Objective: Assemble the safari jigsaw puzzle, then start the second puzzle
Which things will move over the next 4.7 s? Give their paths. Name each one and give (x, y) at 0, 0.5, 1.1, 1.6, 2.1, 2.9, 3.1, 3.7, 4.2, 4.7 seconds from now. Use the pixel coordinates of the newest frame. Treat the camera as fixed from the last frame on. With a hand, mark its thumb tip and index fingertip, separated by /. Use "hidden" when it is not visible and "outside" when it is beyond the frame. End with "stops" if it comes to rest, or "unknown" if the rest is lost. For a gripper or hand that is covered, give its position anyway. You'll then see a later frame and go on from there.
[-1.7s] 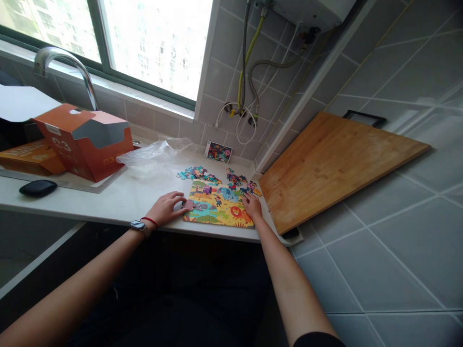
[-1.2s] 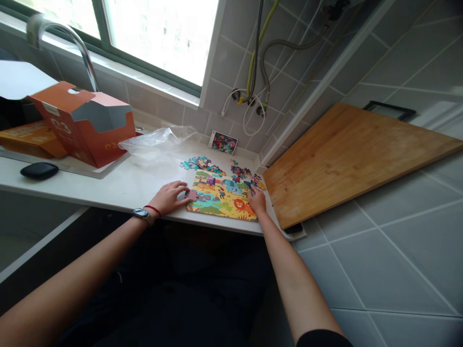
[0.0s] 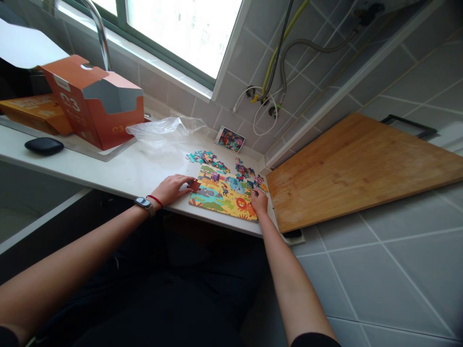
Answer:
brown puzzle piece with teal corner: (194, 185) (194, 185) (190, 182) (186, 178) stops
dark blue puzzle piece: (255, 192) (257, 191) (257, 190) (252, 184) stops
left hand: (194, 188)/(195, 182) (193, 188)/(195, 181) (190, 183)/(192, 177) (190, 178)/(187, 174) (234, 179)/(236, 170) (228, 189)/(234, 189) (228, 190)/(234, 191) (243, 189)/(242, 187) (243, 188)/(244, 186) (237, 191)/(241, 188)
right hand: (253, 191)/(251, 189) (255, 192)/(254, 191) (256, 191)/(256, 193) (258, 191)/(259, 193) (258, 179)/(260, 177) (244, 189)/(244, 178) (249, 183)/(248, 178) (252, 187)/(249, 181) (252, 188)/(250, 180) (263, 180)/(261, 176)

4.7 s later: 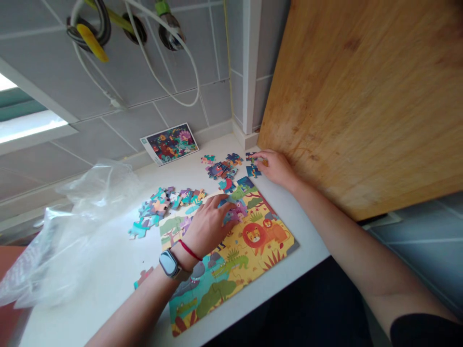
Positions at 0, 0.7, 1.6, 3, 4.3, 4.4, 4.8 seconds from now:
pink and purple puzzle piece: (237, 211) (227, 234) (229, 237) (227, 234) (227, 237) (227, 234) (217, 220)
dark multicolored puzzle piece: (252, 157) (264, 152) (255, 155) (249, 160) stops
left hand: (234, 219)/(236, 209) (222, 246)/(220, 231) (227, 247)/(222, 227) (173, 204)/(173, 188) (227, 248)/(227, 227) (223, 242)/(225, 226) (210, 227)/(212, 216)
right hand: (256, 162)/(249, 158) (263, 150)/(259, 149) (247, 160)/(249, 154) (241, 162)/(238, 157) (239, 166)/(236, 160) stops

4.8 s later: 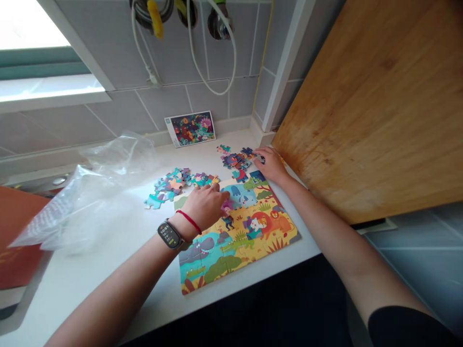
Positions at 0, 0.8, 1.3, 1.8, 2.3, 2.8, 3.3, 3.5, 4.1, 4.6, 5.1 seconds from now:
dark multicolored puzzle piece: (260, 158) (260, 157) (261, 158) (260, 158) (260, 158) (259, 159) (259, 159) (260, 159) (266, 167) stops
light turquoise puzzle piece: hidden hidden hidden hidden hidden hidden (182, 175) (183, 173) (230, 183) (244, 183) (247, 190)
blue and purple puzzle piece: hidden (186, 176) (184, 177) (182, 174) (181, 172) (174, 171) stops
left hand: (223, 209)/(224, 200) (189, 182)/(191, 174) (185, 186)/(180, 176) (186, 179)/(181, 171) (190, 176)/(184, 171) (179, 174)/(176, 168) (188, 183)/(180, 175) (186, 179)/(181, 172) (228, 185)/(230, 181) (242, 228)/(233, 211) (251, 240)/(247, 218)
right hand: (254, 158)/(251, 154) (254, 156)/(250, 152) (253, 157)/(250, 153) (253, 157)/(249, 154) (252, 158)/(249, 155) (252, 159)/(248, 156) (252, 159)/(249, 156) (252, 158)/(249, 155) (232, 188)/(224, 181) (239, 188)/(240, 179) (244, 187)/(240, 180)

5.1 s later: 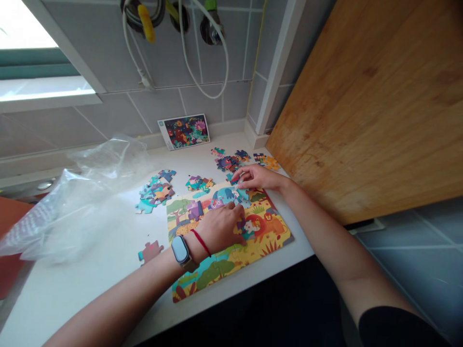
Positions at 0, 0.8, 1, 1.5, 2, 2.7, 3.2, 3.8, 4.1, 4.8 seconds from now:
teal puzzle piece with white figure: (246, 228) (235, 212) stops
light turquoise puzzle piece: (241, 193) (247, 208) (247, 209) (247, 207) (245, 205) (246, 209) (244, 203) (240, 200) stops
left hand: (245, 243)/(241, 221) (228, 222)/(222, 210) stops
right hand: (237, 190)/(233, 182) (244, 210)/(242, 203) (242, 210)/(241, 203) (240, 209)/(240, 202) (246, 207)/(239, 200) (246, 212)/(242, 204) (242, 203)/(236, 201) (233, 194)/(230, 194) stops

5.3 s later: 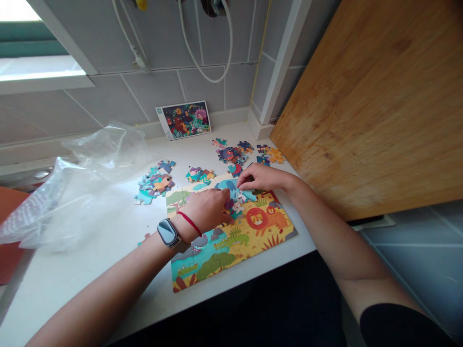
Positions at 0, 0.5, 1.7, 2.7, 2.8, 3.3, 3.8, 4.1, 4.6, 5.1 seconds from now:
teal patterned puzzle piece: hidden hidden hidden hidden hidden (140, 171) (237, 205) (253, 223) (257, 219) (250, 222)
left hand: (231, 218)/(225, 205) (237, 217)/(226, 201) (197, 179)/(191, 166) (142, 196)/(139, 175) (143, 197)/(142, 178) (141, 196)/(130, 169) (157, 199)/(167, 197) (216, 233)/(222, 228) (235, 225)/(239, 215) (238, 234)/(239, 220)
right hand: (240, 189)/(237, 190) (242, 193)/(238, 192) (242, 190)/(241, 193) (161, 186)/(163, 188) (151, 180)/(150, 179) (134, 176)/(138, 172) (229, 201)/(234, 195) (250, 215)/(254, 210) (257, 212)/(254, 205) (251, 214)/(253, 209)

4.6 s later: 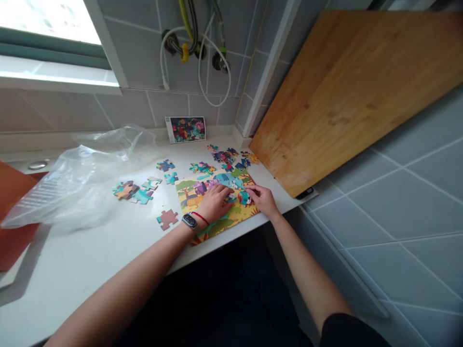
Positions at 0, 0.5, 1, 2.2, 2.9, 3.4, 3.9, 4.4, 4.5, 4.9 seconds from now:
teal patterned puzzle piece: (245, 197) (241, 200) (237, 199) (241, 202) (237, 191) (233, 192) (249, 193) (236, 196) (235, 197) (230, 197)
left hand: (231, 202)/(233, 195) (234, 206)/(234, 197) (234, 206)/(234, 197) (233, 207)/(235, 196) (235, 209)/(233, 182) (235, 209)/(235, 184) (234, 209)/(235, 188) (235, 204)/(237, 190) (234, 204)/(236, 191) (231, 202)/(232, 193)
right hand: (246, 190)/(243, 189) (242, 193)/(242, 192) (240, 198)/(238, 194) (246, 208)/(240, 194) (239, 194)/(239, 188) (234, 193)/(232, 188) (250, 185)/(248, 183) (235, 190)/(236, 188) (235, 188)/(235, 186) (241, 190)/(237, 181)

